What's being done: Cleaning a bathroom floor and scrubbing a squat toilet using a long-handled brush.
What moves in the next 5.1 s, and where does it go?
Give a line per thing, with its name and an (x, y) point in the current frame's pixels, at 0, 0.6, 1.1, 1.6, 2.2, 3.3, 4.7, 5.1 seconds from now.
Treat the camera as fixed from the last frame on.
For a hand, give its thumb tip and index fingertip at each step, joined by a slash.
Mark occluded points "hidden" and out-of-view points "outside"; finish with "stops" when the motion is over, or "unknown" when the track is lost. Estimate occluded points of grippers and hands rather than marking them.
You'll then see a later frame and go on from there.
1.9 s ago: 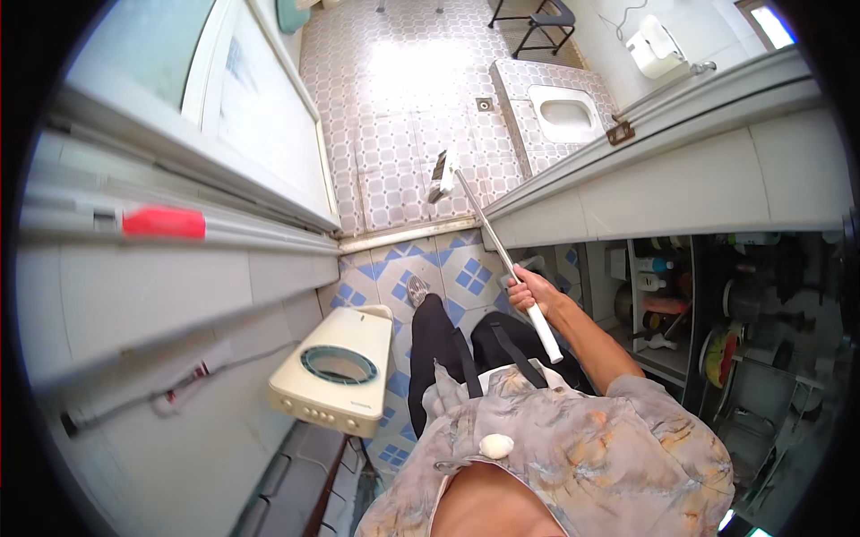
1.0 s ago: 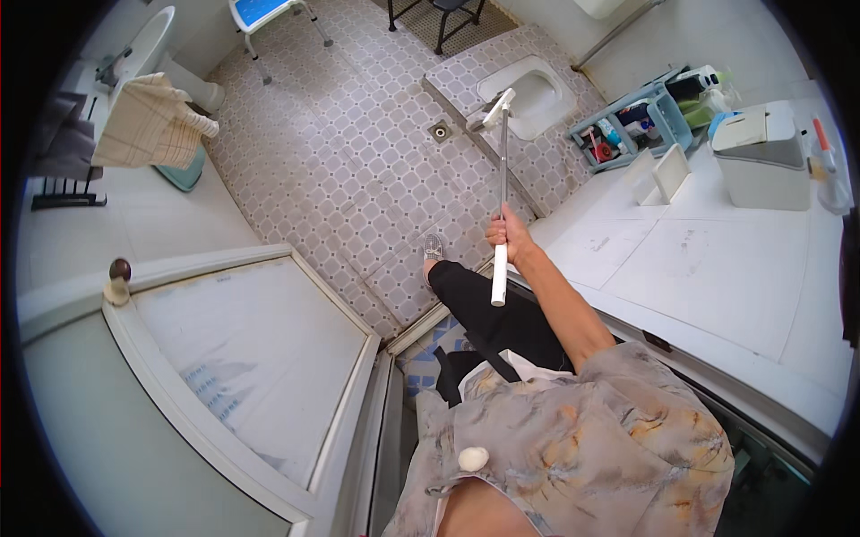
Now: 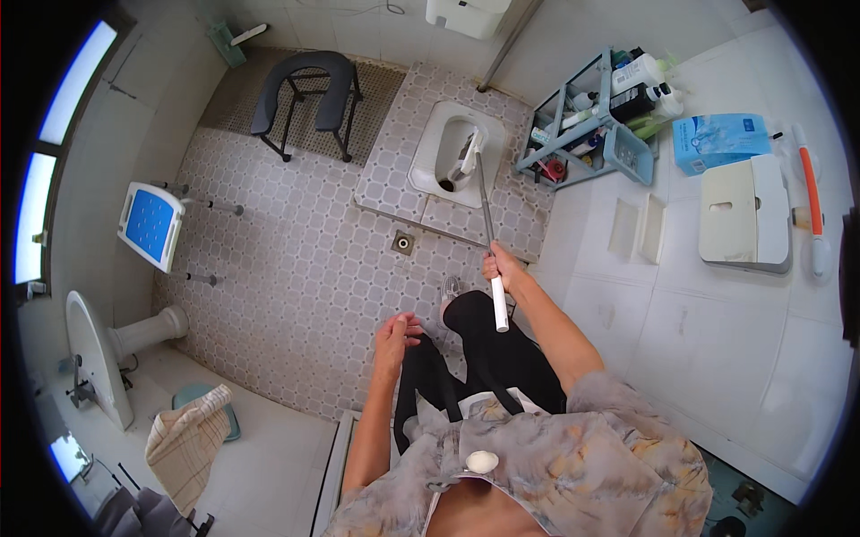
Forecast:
long-handled white brush with metal shaft: (486, 211) (475, 165) (458, 148) (461, 142) (464, 147) (471, 184) (462, 195) (463, 173)
left hand: (402, 317)/(412, 315) (475, 214)/(479, 226) (455, 188)/(454, 196) (458, 188)/(459, 195) (466, 192)/(466, 202) (358, 226)/(360, 229) (304, 264)/(309, 267) (304, 261)/(307, 265)
right hand: (492, 241)/(486, 255) (466, 192)/(458, 206) (525, 35)/(527, 46) outside/(559, 3) (507, 89)/(504, 101) (482, 243)/(482, 264) (471, 258)/(474, 280) (465, 230)/(466, 256)

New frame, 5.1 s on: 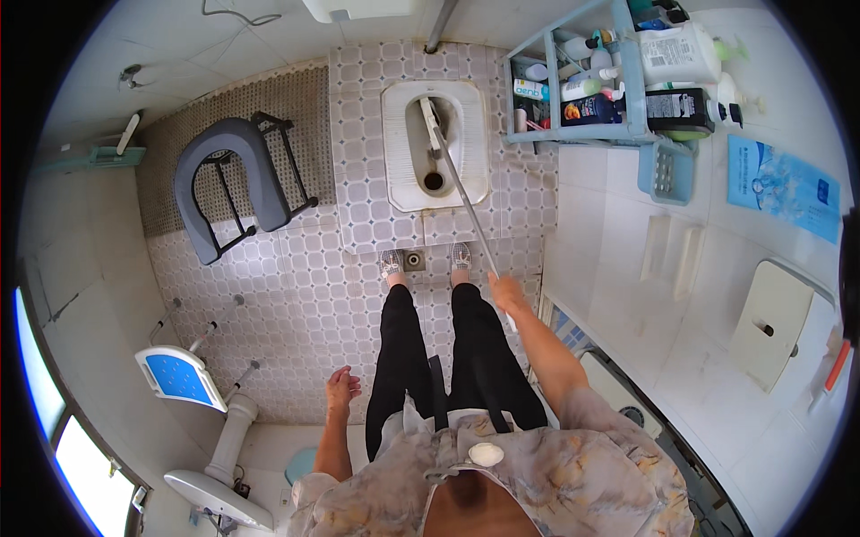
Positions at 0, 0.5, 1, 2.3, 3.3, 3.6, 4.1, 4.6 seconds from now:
long-handled white brush with metal shaft: (462, 192) (472, 191) (470, 191) (463, 198) (469, 194) (491, 204) (487, 210) (482, 217)
right hand: (488, 273)/(495, 294) (498, 268)/(503, 295) (489, 267)/(492, 293) (485, 290)/(484, 309) (485, 270)/(490, 293) (530, 316)/(529, 336) (528, 298)/(535, 312) (515, 303)/(521, 329)

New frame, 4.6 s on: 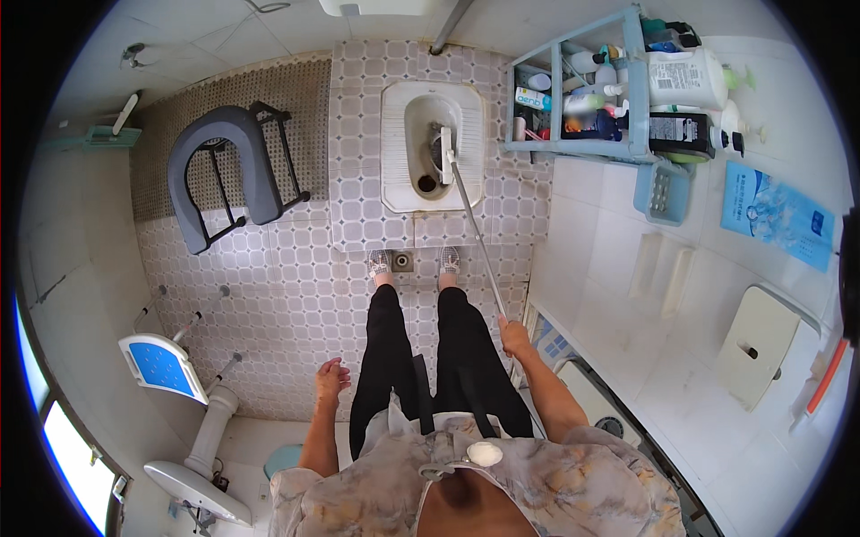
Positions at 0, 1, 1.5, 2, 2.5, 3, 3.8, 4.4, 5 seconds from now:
long-handled white brush with metal shaft: (473, 223) (465, 196) (467, 202) (470, 220) (476, 207) (461, 213) (492, 217) (472, 200) (488, 206)
left hand: (337, 363)/(340, 359) (346, 349)/(349, 344) (346, 358)/(349, 353) (337, 369)/(340, 365) (334, 356)/(338, 350) (342, 362)/(345, 357) (342, 359)/(345, 355) (345, 358)/(349, 353) (340, 353)/(344, 348)
right hand: (502, 310)/(507, 336) (484, 277)/(482, 302) (483, 280)/(487, 303) (491, 302)/(496, 325) (511, 313)/(509, 335) (497, 294)/(504, 306) (535, 354)/(537, 365) (500, 279)/(506, 307) (536, 338)/(535, 358)

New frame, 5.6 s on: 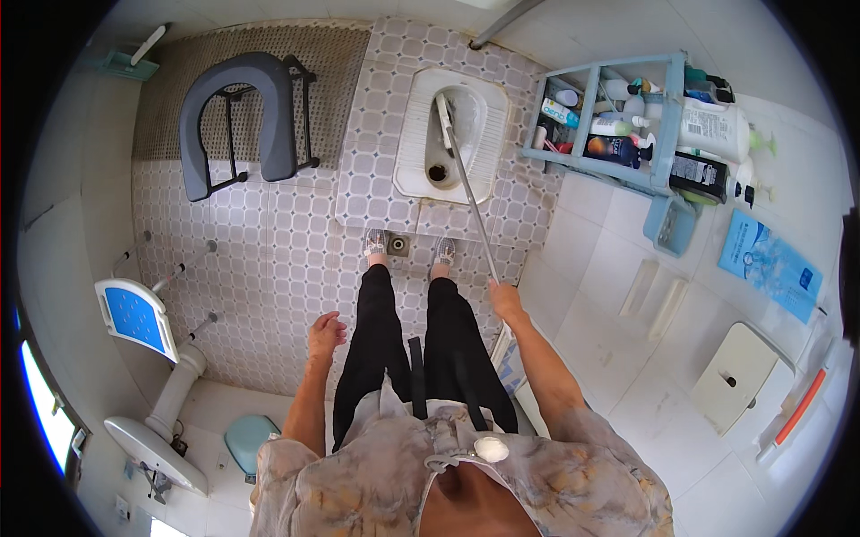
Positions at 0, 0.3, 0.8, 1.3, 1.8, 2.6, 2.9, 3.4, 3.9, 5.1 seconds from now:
long-handled white brush with metal shaft: (472, 200) (442, 188) (435, 179) (439, 181) (436, 191) (460, 184) (470, 198) (500, 220) (498, 230) (466, 276)
left hand: (334, 318)/(339, 314) (392, 283)/(397, 288) (430, 277)/(432, 274) (441, 281)/(443, 275) (443, 279)/(444, 277) (490, 295)/(481, 280) (468, 307)/(461, 292) (287, 316)/(289, 311) (295, 363)/(297, 356) (259, 333)/(263, 330)
right hand: (490, 279)/(498, 290) (435, 269)/(432, 285) (464, 179)/(468, 180) outside outside (454, 250)/(461, 258) (484, 247)/(491, 259) (508, 337)/(510, 349) (498, 362)/(498, 368) (455, 345)/(457, 353)

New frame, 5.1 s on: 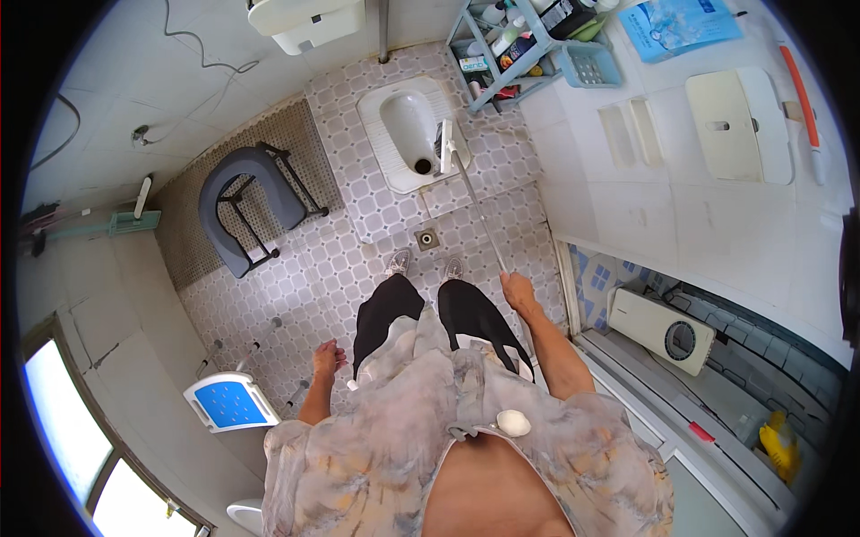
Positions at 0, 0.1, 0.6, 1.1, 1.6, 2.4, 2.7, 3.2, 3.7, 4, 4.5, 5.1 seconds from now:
long-handled white brush with metal shaft: (478, 211) (474, 208) (475, 228) (477, 229) (498, 222) (553, 210) (557, 194) (574, 180) (578, 174) (578, 158) stops
left hand: (334, 341)/(337, 339) (330, 339)/(334, 338) (333, 315)/(337, 313) (332, 314)/(335, 312) (329, 312)/(331, 310) (321, 306)/(324, 307) (321, 304)/(324, 308) (340, 323)/(340, 323) (354, 337)/(354, 339) (372, 325)/(370, 325) (373, 337)/(373, 335) (365, 336)/(365, 334)
right hand: (501, 272)/(510, 282) (499, 278)/(508, 289) (501, 288)/(511, 295) (500, 290)/(509, 303) (527, 289)/(532, 304) (588, 258)/(599, 269) (593, 238)/(603, 247) (603, 203)/(614, 211) (612, 197)/(619, 202) (617, 177)/(618, 173) (622, 181)/(624, 175) (626, 179)/(626, 181)

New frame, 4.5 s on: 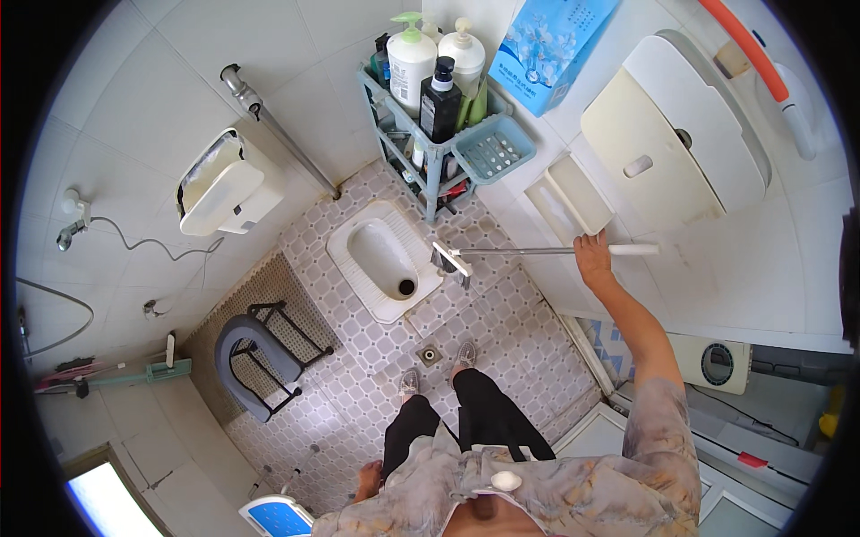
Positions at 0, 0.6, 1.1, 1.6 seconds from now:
long-handled white brush with metal shaft: (528, 251) (528, 251) (542, 256) (546, 253)
right hand: (582, 251)/(582, 243) (584, 249)/(584, 251) (606, 244)/(607, 242) (597, 243)/(597, 235)

